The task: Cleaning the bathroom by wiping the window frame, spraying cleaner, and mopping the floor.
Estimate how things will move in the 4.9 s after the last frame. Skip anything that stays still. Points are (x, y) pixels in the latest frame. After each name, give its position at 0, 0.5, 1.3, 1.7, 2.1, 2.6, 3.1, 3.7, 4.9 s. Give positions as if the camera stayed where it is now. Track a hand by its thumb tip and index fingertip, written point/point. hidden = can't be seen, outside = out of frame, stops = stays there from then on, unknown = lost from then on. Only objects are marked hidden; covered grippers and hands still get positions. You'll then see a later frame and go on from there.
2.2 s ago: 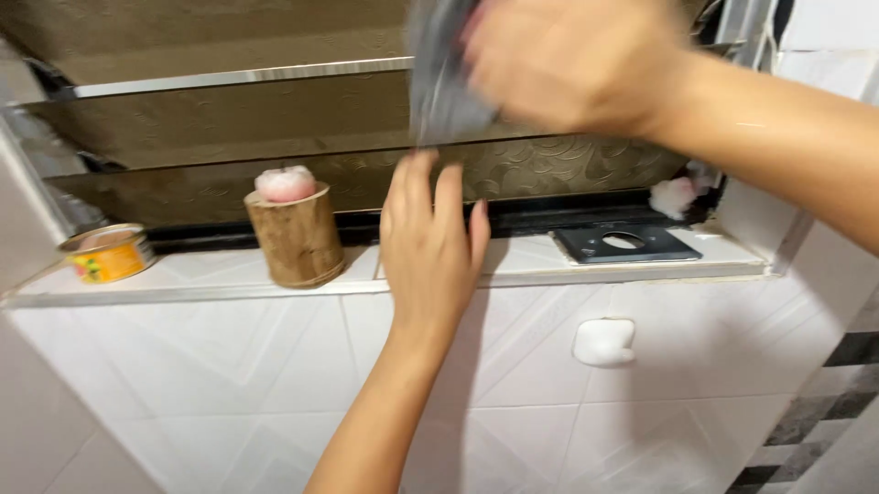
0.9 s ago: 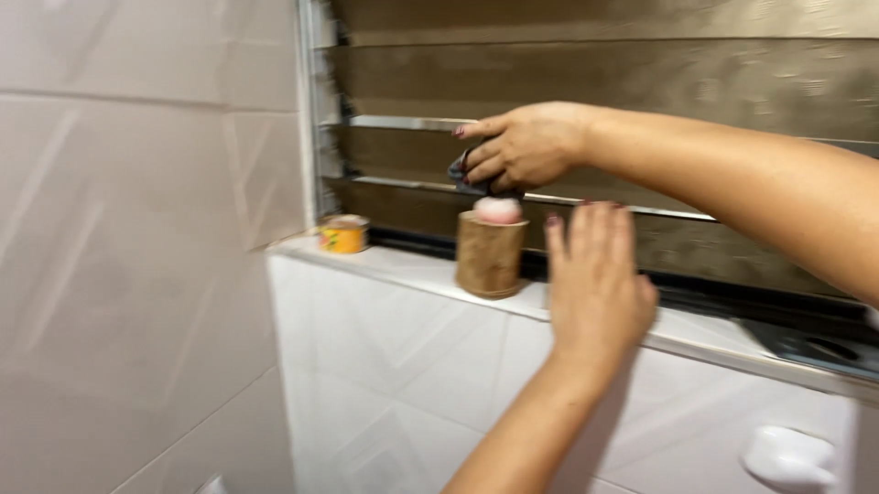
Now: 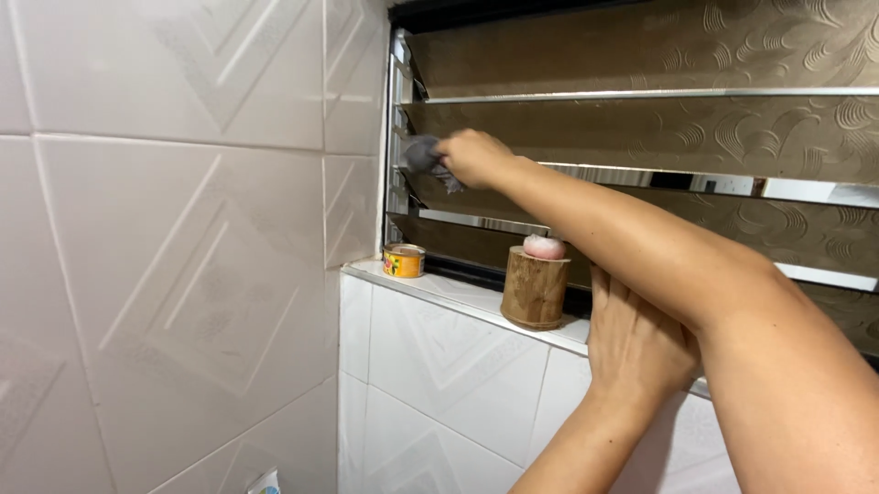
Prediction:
gray cleaning cloth: (429, 158) (602, 204) outside outside outside (607, 148) (518, 162) outside (865, 207)
brown glass louvered window: (632, 158) (722, 182) (670, 218) stops
left hand: (690, 313)/(681, 251) (724, 350)/(717, 277) (752, 369)/(734, 305) (741, 370)/(727, 304) (728, 364)/(714, 300) (739, 340)/(714, 277) (755, 323)/(681, 272) (729, 374)/(714, 316) (751, 393)/(736, 332)
right hand: (441, 164)/(439, 163) (613, 183)/(625, 194) (838, 229)/outside outside outside (564, 100)/(576, 105) (511, 135)/(519, 158) (868, 189)/outside outside

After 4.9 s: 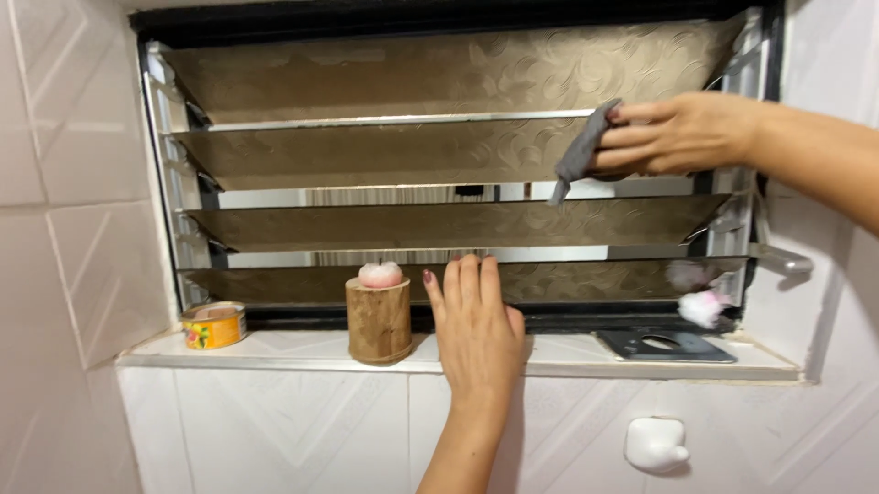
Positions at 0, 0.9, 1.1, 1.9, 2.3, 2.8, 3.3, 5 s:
gray cleaning cloth: (584, 148) (218, 116) (199, 64) (620, 113) (677, 72) (591, 62) (348, 57) hidden
left hand: (502, 307)/(487, 259) (484, 278)/(462, 230) (476, 287)/(447, 230) (473, 304)/(462, 254) (474, 301)/(466, 259) (480, 299)/(469, 254) (466, 290)/(452, 240) (418, 330)/(410, 284)
right hand: (685, 132)/(661, 157) (289, 148)/(278, 140) (243, 119)/(209, 118) (627, 137)/(631, 109) (726, 60)/(651, 61) (625, 95)/(583, 99) (368, 58)/(342, 61) (724, 125)/(755, 191)

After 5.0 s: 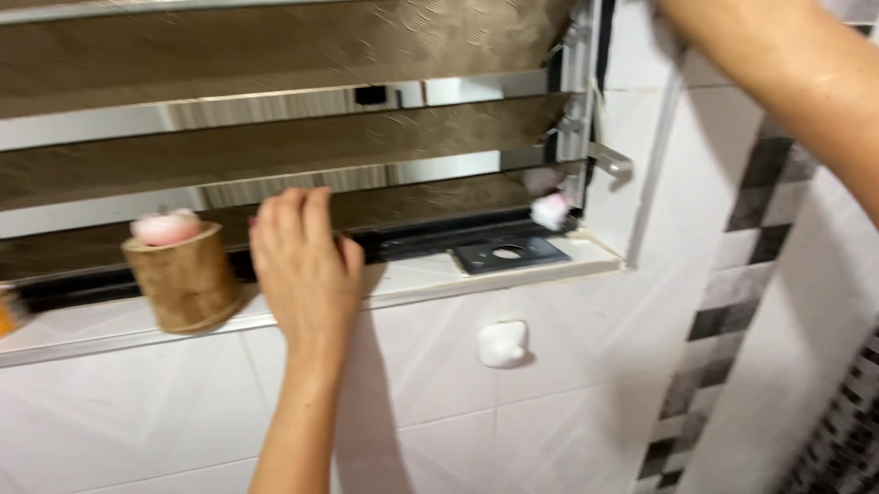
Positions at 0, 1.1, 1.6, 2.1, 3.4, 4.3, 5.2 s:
gray cleaning cloth: hidden (579, 117) (560, 147) (612, 156) (430, 379) outside outside
pink and white cotton ball: (551, 210) (551, 210) (551, 210) (551, 210) (523, 138) outside outside
brown glass louvered window: (288, 82) (257, 116) (241, 115) (241, 115) (241, 115) hidden hidden
left hand: (343, 243)/(327, 189) (180, 292)/(45, 292) (303, 302)/(266, 288) (355, 282)/(316, 254) (389, 394)/(406, 378) outside outside
right hand: outside/(637, 43) (589, 101)/(571, 101) (548, 182)/(533, 160) (590, 222)/(595, 215) (537, 135)/(526, 126) outside outside

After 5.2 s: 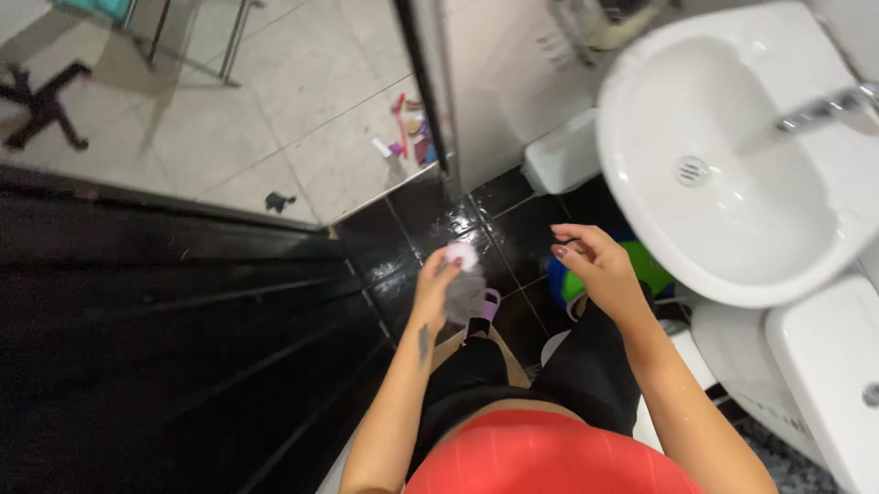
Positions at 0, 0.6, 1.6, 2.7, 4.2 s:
gray cleaning cloth: (466, 295) (362, 278) (309, 147) (321, 109) (603, 329)
pink and white cotton ball: (461, 255) (337, 246) (291, 114) (314, 74) (660, 339)
spray bottle with pink label: hidden (416, 100) (416, 100) (411, 92) (556, 406)
left hand: (464, 264)/(460, 250) (340, 250)/(338, 244) (302, 120)/(300, 121) (322, 85)/(320, 86) (641, 345)/(657, 339)
right hand: (558, 250)/(556, 231) (453, 239)/(447, 225) (379, 110)/(389, 103) (378, 64)/(386, 60) (609, 376)/(705, 380)

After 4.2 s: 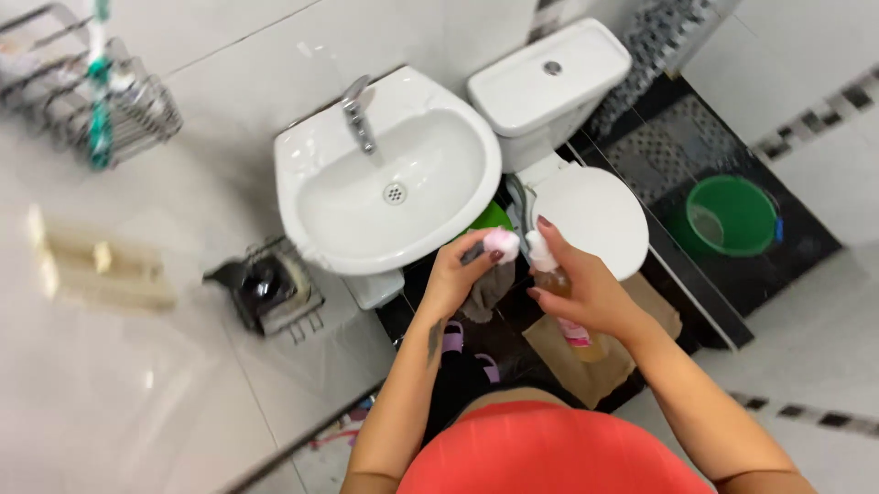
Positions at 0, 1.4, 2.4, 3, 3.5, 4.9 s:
gray cleaning cloth: (489, 285) (545, 193) (526, 159) (502, 142) (530, 176) outside
pink and white cotton ball: (501, 244) (549, 145) (540, 130) (525, 122) (529, 124) hidden
spray bottle with pink label: (567, 313) (606, 235) (598, 225) (578, 216) (582, 211) outside
left hand: (507, 256)/(504, 235) (552, 148)/(549, 144) (539, 141)/(532, 123) (518, 137)/(514, 115) (535, 131)/(526, 123) unknown
right hand: (532, 300)/(541, 220) (582, 189)/(579, 130) (573, 181)/(561, 122) (552, 186)/(541, 117) (563, 173)/(554, 110) outside

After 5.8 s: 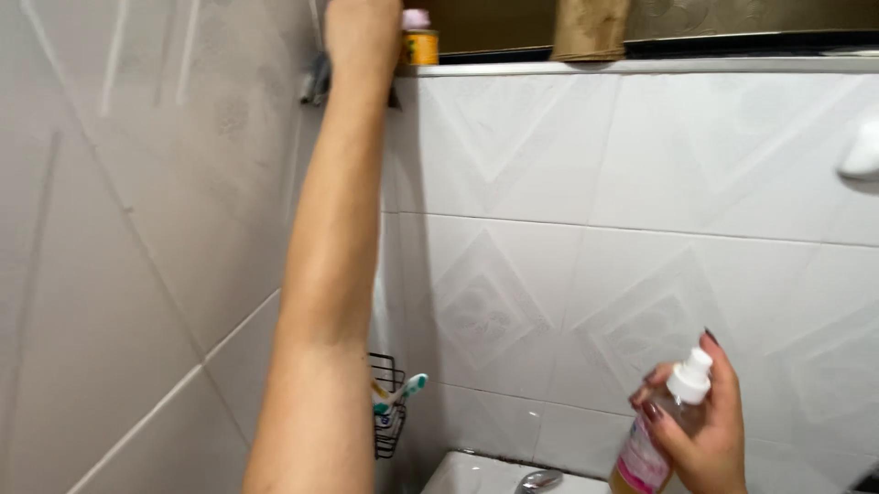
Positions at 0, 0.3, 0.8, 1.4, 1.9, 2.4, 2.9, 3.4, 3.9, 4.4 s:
gray cleaning cloth: (330, 82) (338, 93) (450, 285) (479, 388) (547, 451) outside outside outside outside outside
pink and white cotton ball: (415, 19) (366, 48) (238, 125) (238, 125) hidden hidden hidden hidden hidden hidden
spray bottle with pink label: (657, 436) (641, 306) (489, 88) (461, 106) hidden hidden hidden hidden hidden hidden
left hand: (359, 9)/(340, 6) outside (455, 233)/(460, 235) (463, 339)/(472, 331) (501, 446)/(514, 437) outside outside outside outside outside
right hand: (654, 413)/(697, 333) (651, 244)/(715, 163) (566, 93)/(600, 30) (491, 121)/(522, 57) (557, 452)/(547, 428) outside outside outside outside outside

